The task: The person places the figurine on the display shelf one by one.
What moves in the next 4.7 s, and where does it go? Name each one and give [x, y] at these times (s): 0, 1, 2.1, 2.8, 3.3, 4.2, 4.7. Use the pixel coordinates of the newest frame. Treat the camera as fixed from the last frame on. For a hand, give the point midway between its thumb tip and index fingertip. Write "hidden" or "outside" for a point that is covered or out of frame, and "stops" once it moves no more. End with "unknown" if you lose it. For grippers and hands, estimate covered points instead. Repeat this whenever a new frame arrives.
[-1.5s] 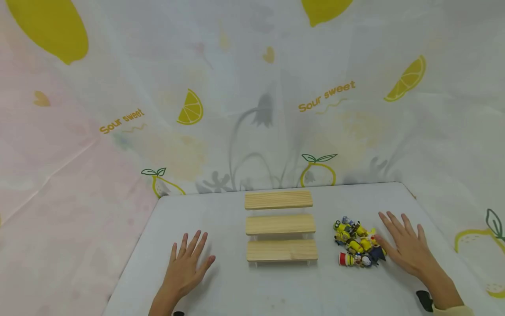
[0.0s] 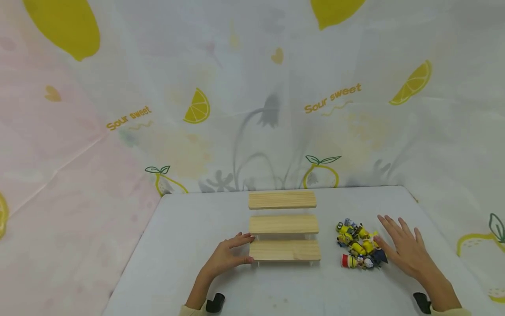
white and yellow Pikachu figurine: [374, 238] [374, 238] [376, 241] [364, 236] [348, 236] [307, 232] [291, 228]
right hand: [373, 226] [375, 238] [372, 245] [361, 240] [343, 239] [303, 237] [288, 233]

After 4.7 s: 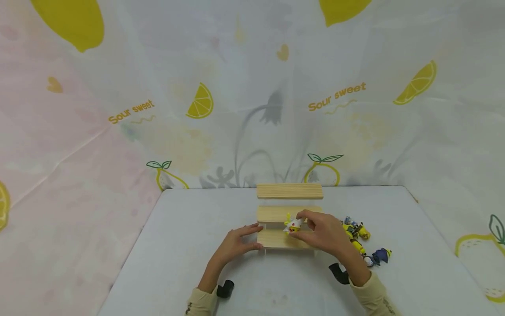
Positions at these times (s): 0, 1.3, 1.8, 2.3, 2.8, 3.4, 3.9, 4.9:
white and yellow Pikachu figurine: [293, 226] [270, 230] stops
right hand: [290, 230] [266, 235] [265, 236] [281, 230] [311, 226] [338, 229] [342, 235] [341, 241]

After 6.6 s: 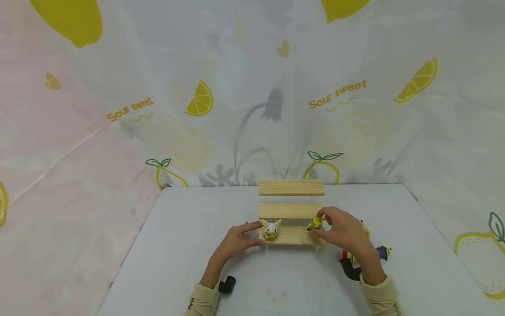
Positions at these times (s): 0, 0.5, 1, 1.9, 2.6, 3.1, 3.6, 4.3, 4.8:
yellow minion figurine: [316, 224] [301, 226] [293, 230] stops
right hand: [312, 227] [296, 230] [288, 233] [291, 233] [325, 242] [338, 254] [346, 262] [349, 260] [347, 253]

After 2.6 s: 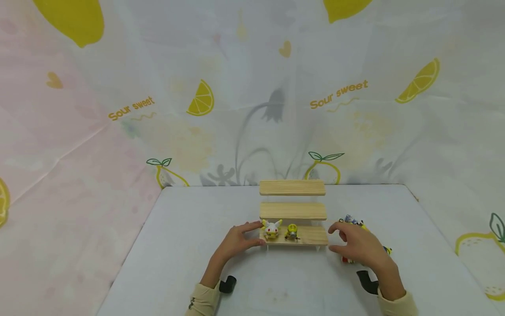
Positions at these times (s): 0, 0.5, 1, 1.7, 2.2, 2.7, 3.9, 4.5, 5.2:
minion figurine with red base: [349, 256] [349, 256] [350, 257] [349, 255] [346, 248] [341, 246] [327, 231] [318, 231] [316, 232]
right hand: [326, 243] [338, 254] [347, 263] [350, 260] [348, 253] [341, 245] [326, 230] [315, 230] [314, 232]

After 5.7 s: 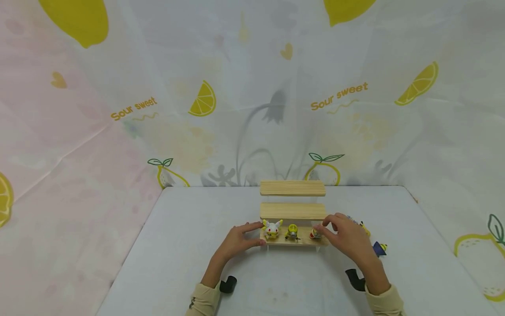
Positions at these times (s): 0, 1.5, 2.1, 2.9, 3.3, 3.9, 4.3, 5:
dark purple and white Kuromi figurine: [363, 259] [363, 259] [363, 259] [362, 258] [361, 257] [353, 244] [350, 225] [310, 202]
right hand: [316, 231] [364, 254] [370, 266] unknown

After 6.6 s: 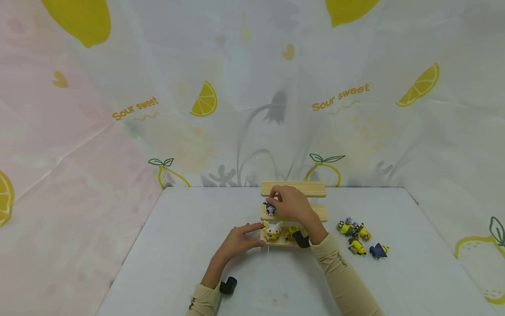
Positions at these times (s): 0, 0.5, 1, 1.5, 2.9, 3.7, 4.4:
right hand: [264, 201] [267, 201] [288, 201] [313, 209] [336, 227] [336, 232] [336, 225]

